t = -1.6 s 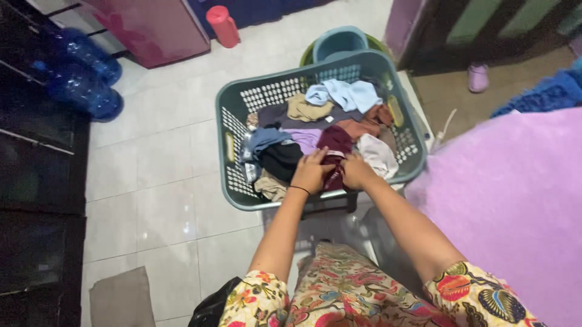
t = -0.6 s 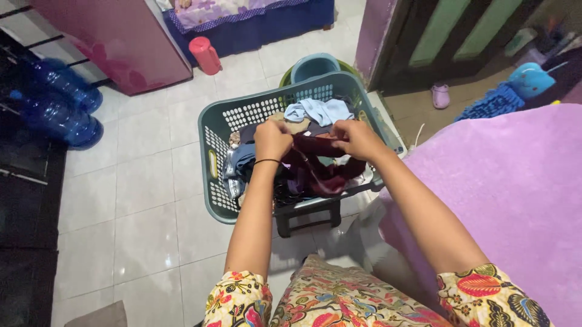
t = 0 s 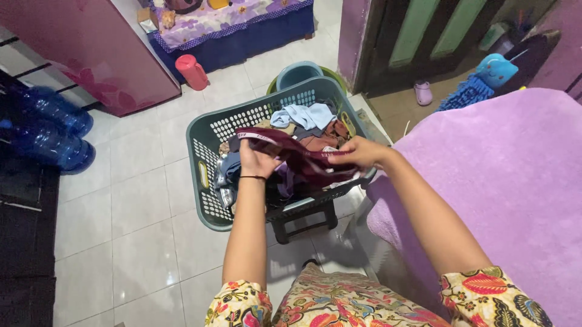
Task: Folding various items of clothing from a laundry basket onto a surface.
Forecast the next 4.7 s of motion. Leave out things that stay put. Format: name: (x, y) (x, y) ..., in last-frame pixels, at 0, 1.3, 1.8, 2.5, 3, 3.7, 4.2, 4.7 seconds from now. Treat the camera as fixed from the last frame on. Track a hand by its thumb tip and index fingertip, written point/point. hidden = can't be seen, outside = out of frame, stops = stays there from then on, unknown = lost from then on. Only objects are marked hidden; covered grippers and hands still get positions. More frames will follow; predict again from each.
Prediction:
maroon underwear: (300, 156) (326, 149) (450, 178) outside (579, 227) (516, 237) (538, 238) (556, 248)
left hand: (248, 132)/(272, 133) (286, 149)/(302, 147) (331, 179)/(354, 159) (562, 139)/(562, 123) (522, 131)/(536, 121) (474, 237)/(491, 196) (514, 207)/(537, 211) (535, 232)/(571, 241)
right hand: (334, 168)/(335, 169) (392, 163)/(394, 163) (524, 250)/(548, 238) outside outside (492, 256)/(534, 229) (503, 254)/(552, 237) outside/(581, 254)

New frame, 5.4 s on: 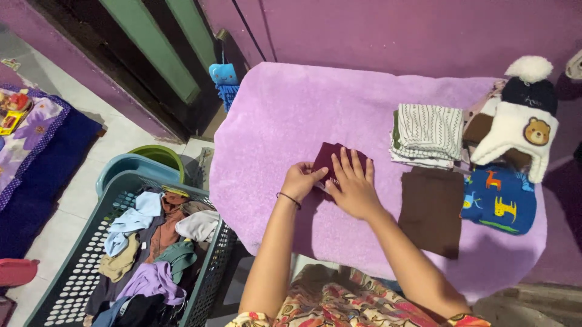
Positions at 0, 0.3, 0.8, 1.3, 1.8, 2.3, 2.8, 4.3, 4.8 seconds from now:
maroon underwear: (336, 163) (349, 176) (372, 193) (416, 195) hidden hidden hidden hidden hidden
black underwear: (145, 312) (145, 312) (145, 312) (145, 312) (145, 312) (145, 312) (145, 312) (159, 289) (138, 228)
folded brown cloth: (431, 211) (431, 211) (425, 210) (489, 202) (423, 197) (409, 219) stops
left hand: (325, 168)/(320, 168) (351, 182)/(348, 175) (373, 196)/(364, 179) (417, 196)/(394, 167) (415, 202)/(421, 176) (351, 190)/(342, 161) (186, 237)/(158, 229) (139, 293)/(140, 292) (118, 234)/(114, 222)
right hand: (329, 181)/(336, 153) (392, 194)/(406, 175) (441, 217)/(462, 214) (506, 222)/(515, 173) (432, 198)/(438, 175) (358, 185)/(362, 157) (191, 229)/(174, 209) (137, 263)/(121, 273) (135, 197)/(112, 202)

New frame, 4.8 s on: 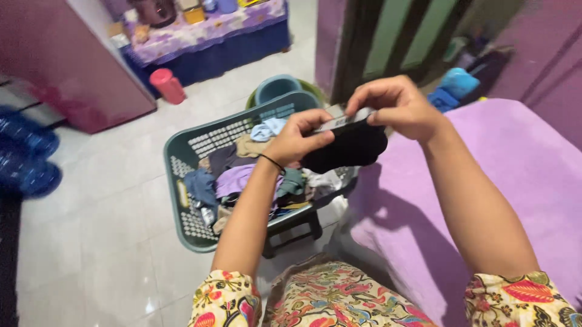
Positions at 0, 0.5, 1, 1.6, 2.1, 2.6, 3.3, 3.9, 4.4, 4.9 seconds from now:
black underwear: (346, 145) (452, 190) (458, 179) (464, 215) (461, 197) (463, 175) (502, 169) (458, 235) (454, 203) (443, 199)
left hand: (331, 137)/(331, 124) (392, 132)/(396, 123) (382, 126)/(384, 110) (432, 223)/(441, 187) (428, 175)/(421, 172) (417, 135)/(429, 137) (446, 91)/(433, 95) (374, 215)/(390, 211) (430, 208)/(434, 171) (404, 202)/(414, 167)
right hand: (374, 123)/(356, 111) (545, 169)/(547, 150) (549, 205)/(546, 182) (500, 200)/(507, 185) (494, 210)/(507, 183) (526, 194)/(521, 172) outside (530, 289)/(532, 277) (467, 222)/(488, 186) (447, 226)/(459, 198)

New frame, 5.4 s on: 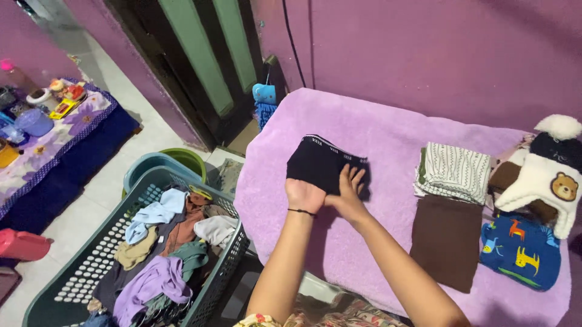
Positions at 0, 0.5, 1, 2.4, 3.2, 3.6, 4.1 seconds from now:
black underwear: (326, 165) (358, 180) (407, 218) hidden hidden hidden hidden
folded brown cloth: (446, 243) (446, 243) (446, 243) (449, 232) (456, 235) (456, 235) hidden
left hand: (297, 157)/(313, 143) (335, 181)/(344, 166) (391, 218)/(396, 216) (422, 235)/(437, 232) (422, 250)/(421, 211) (293, 200)/(268, 183) (204, 253)/(182, 255)
right hand: (326, 198)/(345, 163) (381, 174)/(358, 168) (425, 222)/(436, 210) (422, 259)/(438, 222) (407, 272)/(436, 216) (301, 201)/(301, 168) (221, 240)/(209, 219)

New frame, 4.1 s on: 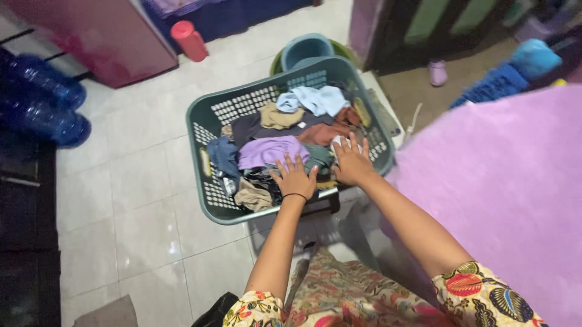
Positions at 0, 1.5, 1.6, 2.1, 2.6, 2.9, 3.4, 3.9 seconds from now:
light blue tank top: (313, 100) (322, 132) (332, 131) (362, 132) (363, 162) (356, 160) (336, 156) (352, 144)
left hand: (316, 168)/(296, 154) (304, 126)/(297, 107) (286, 137)/(288, 122) (289, 123)/(290, 119) (309, 135)/(310, 127) (307, 147)/(303, 144) (270, 126)/(278, 123) (304, 136)/(303, 128)
right hand: (335, 169)/(338, 143) (352, 63)/(357, 59) (385, 51)/(390, 46) (469, 61)/(472, 60) (391, 135)/(398, 129) (393, 148)/(394, 134) (391, 157)/(397, 155) (410, 113)/(400, 113)

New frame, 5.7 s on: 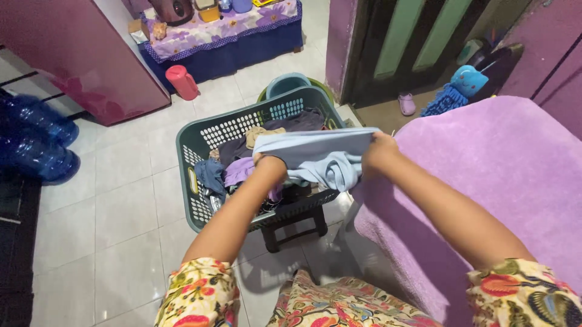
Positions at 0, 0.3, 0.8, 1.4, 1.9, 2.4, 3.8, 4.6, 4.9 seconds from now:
light blue tank top: (318, 156) (325, 159) (365, 149) outside (516, 256) (512, 212) (556, 246) (563, 261) (556, 244)
left hand: (285, 177)/(288, 167) (277, 174)/(275, 167) (284, 119)/(286, 117) (494, 67)/(507, 61) (415, 233)/(426, 230) (462, 166)/(477, 135) (578, 237)/outside (498, 255)/(518, 249) (552, 222)/(564, 203)
right hand: (372, 165)/(378, 162) (382, 168)/(386, 166) (458, 144)/(472, 131) outside outside (569, 225)/outside outside (574, 309)/outside outside

